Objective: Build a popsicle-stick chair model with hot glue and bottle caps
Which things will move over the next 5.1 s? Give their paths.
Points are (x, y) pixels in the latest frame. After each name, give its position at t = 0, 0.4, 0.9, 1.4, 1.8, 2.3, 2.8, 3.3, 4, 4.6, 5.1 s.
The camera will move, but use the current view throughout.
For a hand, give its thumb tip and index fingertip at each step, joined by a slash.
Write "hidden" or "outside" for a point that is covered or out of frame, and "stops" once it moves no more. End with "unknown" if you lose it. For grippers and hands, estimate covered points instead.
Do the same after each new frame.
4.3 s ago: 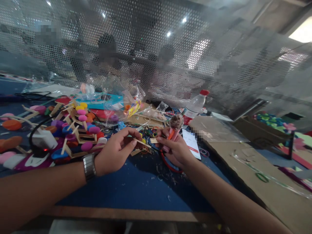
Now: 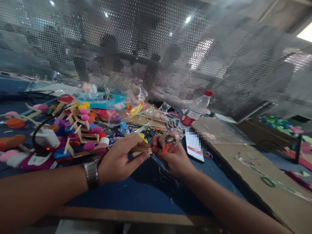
pink hot glue gun: (172, 142) (170, 143) (170, 143) (169, 141) (171, 138) (172, 135) (171, 134) (167, 136) (171, 132) (173, 135) (170, 136)
wooden popsicle-stick panel: (140, 150) (141, 151) (141, 151) (140, 150) (139, 149) (139, 149) (139, 150) (140, 152) (137, 149) (133, 138) (133, 135)
wooden popsicle-stick panel: (150, 150) (150, 152) (150, 153) (150, 151) (151, 149) (152, 149) (152, 150) (151, 153) (152, 148) (163, 157) (166, 156)
left hand: (148, 153)/(148, 151) (148, 154)/(147, 153) (150, 155)/(146, 154) (148, 155)/(147, 152) (147, 152)/(147, 149) (149, 154)/(148, 149) (151, 156)/(150, 150) (151, 158)/(153, 154) (146, 152)/(148, 146) (141, 141)/(136, 144) (141, 138)/(138, 136)
right hand: (150, 150)/(160, 148) (149, 154)/(161, 149) (148, 154)/(160, 150) (150, 151)/(158, 149) (156, 148)/(162, 147) (153, 149)/(162, 143) (153, 150)/(160, 143) (150, 153)/(157, 145) (156, 148)/(162, 140) (165, 153)/(162, 144) (153, 144)/(162, 145)

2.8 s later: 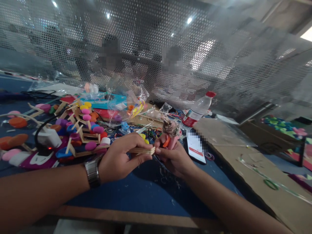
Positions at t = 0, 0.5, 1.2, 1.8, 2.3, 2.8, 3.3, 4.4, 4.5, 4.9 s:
wooden popsicle-stick panel: (140, 151) (141, 153) (139, 149) (134, 138) (134, 136) (136, 141) (140, 139) (139, 135) (134, 131) (139, 136)
wooden popsicle-stick panel: (153, 151) (152, 153) (154, 149) (164, 158) (167, 157) (167, 156) (168, 156) stops
left hand: (152, 157)/(151, 150) (152, 158)/(155, 155) (148, 152)/(149, 147) (142, 141)/(137, 144) (142, 139)/(140, 137) (144, 139)/(144, 136) (149, 140)/(147, 146) (142, 136)/(140, 136) (138, 132)/(136, 133) (138, 137)/(141, 139)
right hand: (154, 150)/(161, 144) (151, 154)/(158, 146) (157, 148)/(163, 141) (167, 153)/(163, 145) (154, 144)/(163, 146) (155, 142)/(164, 145) (156, 142)/(164, 145) (158, 145)/(165, 148) stops

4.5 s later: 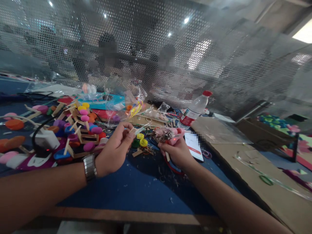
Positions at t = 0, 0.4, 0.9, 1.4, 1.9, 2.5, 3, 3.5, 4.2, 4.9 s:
wooden popsicle-stick panel: (132, 131) (137, 136) (139, 138) (140, 140) stops
left hand: (136, 132)/(134, 133) (137, 137)/(139, 139) (138, 140)/(142, 141) (138, 141)/(142, 142) stops
right hand: (156, 144)/(165, 149) (157, 145)/(165, 147) (159, 146)/(164, 145) (160, 146)/(164, 145) stops

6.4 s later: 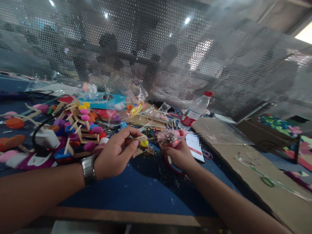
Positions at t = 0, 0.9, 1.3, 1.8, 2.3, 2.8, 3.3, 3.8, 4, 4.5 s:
pink hot glue gun: (171, 138) (171, 138) (171, 138) (172, 136) (173, 131) (173, 135) (171, 135) stops
wooden popsicle-stick panel: (140, 138) (140, 138) (140, 138) (140, 138) (143, 143) (147, 150) (148, 151) (150, 152) stops
wooden popsicle-stick panel: (170, 159) (169, 159) (169, 159) (167, 157) (163, 145) (159, 150) (159, 151) stops
left hand: (139, 140)/(142, 139) (138, 140)/(142, 138) (138, 140)/(142, 139) (139, 139)/(142, 139) (141, 144)/(145, 144) (144, 149)/(148, 151) (145, 150)/(149, 152) (147, 152)/(150, 154) stops
right hand: (163, 148)/(166, 146) (161, 148)/(166, 146) (162, 148)/(166, 146) (155, 144)/(162, 144) (165, 147)/(167, 136) (160, 152)/(162, 141) (161, 154)/(161, 141) stops

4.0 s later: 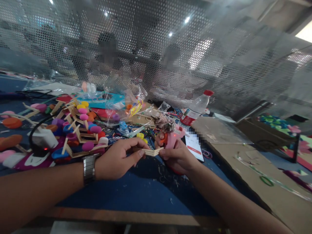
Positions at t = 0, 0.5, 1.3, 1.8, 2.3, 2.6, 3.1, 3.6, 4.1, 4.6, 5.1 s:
wooden popsicle-stick panel: (149, 152) (149, 153) (149, 154) (150, 154) (150, 155) (150, 155) (151, 155) (151, 154) (150, 154) (150, 154) (143, 149)
left hand: (146, 152)/(150, 154) (146, 152)/(150, 153) (148, 153)/(150, 154) (148, 154)/(151, 155) (147, 153)/(151, 155) (147, 153)/(152, 155) (146, 154)/(151, 156) (146, 153)/(151, 154) (147, 153)/(151, 154) (147, 153)/(152, 154) (152, 161)/(146, 144)

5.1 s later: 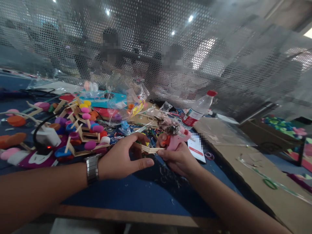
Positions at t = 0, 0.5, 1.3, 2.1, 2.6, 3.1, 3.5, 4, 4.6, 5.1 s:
pink hot glue gun: (174, 137) (174, 138) (172, 140) (174, 140) (177, 140) (178, 141) (179, 140) (178, 141) (178, 143) (174, 131)
wooden popsicle-stick panel: (145, 149) (144, 148) (143, 145) (146, 145) (148, 148) (148, 149) (148, 147) (147, 146) (145, 142) (153, 157)
wooden popsicle-stick panel: (156, 150) (156, 150) (154, 153) (155, 153) (156, 152) (155, 153) (156, 151) (155, 152) (156, 153) (161, 172)
left hand: (154, 162)/(148, 144) (153, 155)/(142, 134) (151, 155)/(143, 130) (152, 158)/(145, 139) (147, 147)/(145, 144) (149, 148)/(146, 145) (152, 155)/(147, 144) (153, 155)/(146, 143) (150, 155)/(142, 141) (154, 175)/(147, 158)
right hand: (157, 153)/(162, 144) (156, 152)/(161, 145) (154, 155)/(158, 147) (155, 156)/(158, 147) (157, 154)/(162, 148) (157, 154)/(162, 149) (158, 152)/(162, 148) (155, 153)/(161, 149) (159, 157)/(165, 148) (163, 134)/(162, 136)

